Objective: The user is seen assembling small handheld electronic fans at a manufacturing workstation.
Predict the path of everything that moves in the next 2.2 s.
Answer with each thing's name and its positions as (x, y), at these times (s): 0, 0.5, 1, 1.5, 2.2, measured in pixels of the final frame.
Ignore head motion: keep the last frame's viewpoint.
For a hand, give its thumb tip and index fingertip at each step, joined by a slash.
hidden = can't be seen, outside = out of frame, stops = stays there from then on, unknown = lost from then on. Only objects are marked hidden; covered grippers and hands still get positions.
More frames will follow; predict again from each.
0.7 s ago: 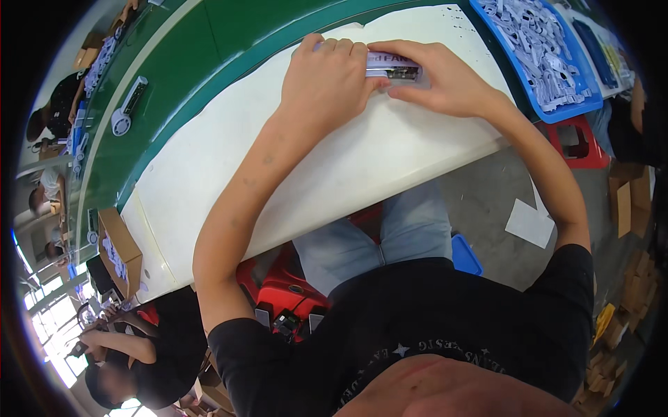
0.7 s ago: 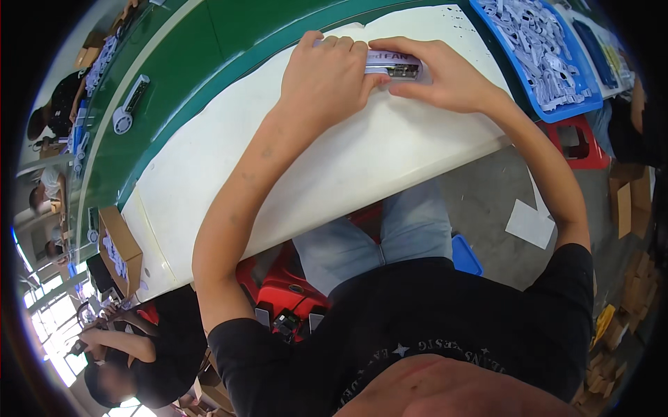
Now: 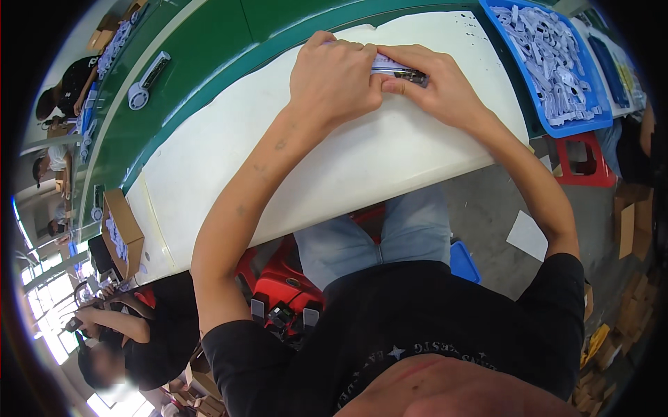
lavender handheld fan: (376, 63) (373, 6) outside outside outside
lavender handheld fan: (146, 82) (146, 82) (168, 40) (206, 13) outside
left hand: (377, 74)/(369, 56) (200, 45)/(182, 36) (160, 44)/(140, 65) outside/(170, 2) outside
right hand: (386, 86)/(380, 49) (404, 30)/outside outside (245, 34)/outside (601, 59)/(596, 45)

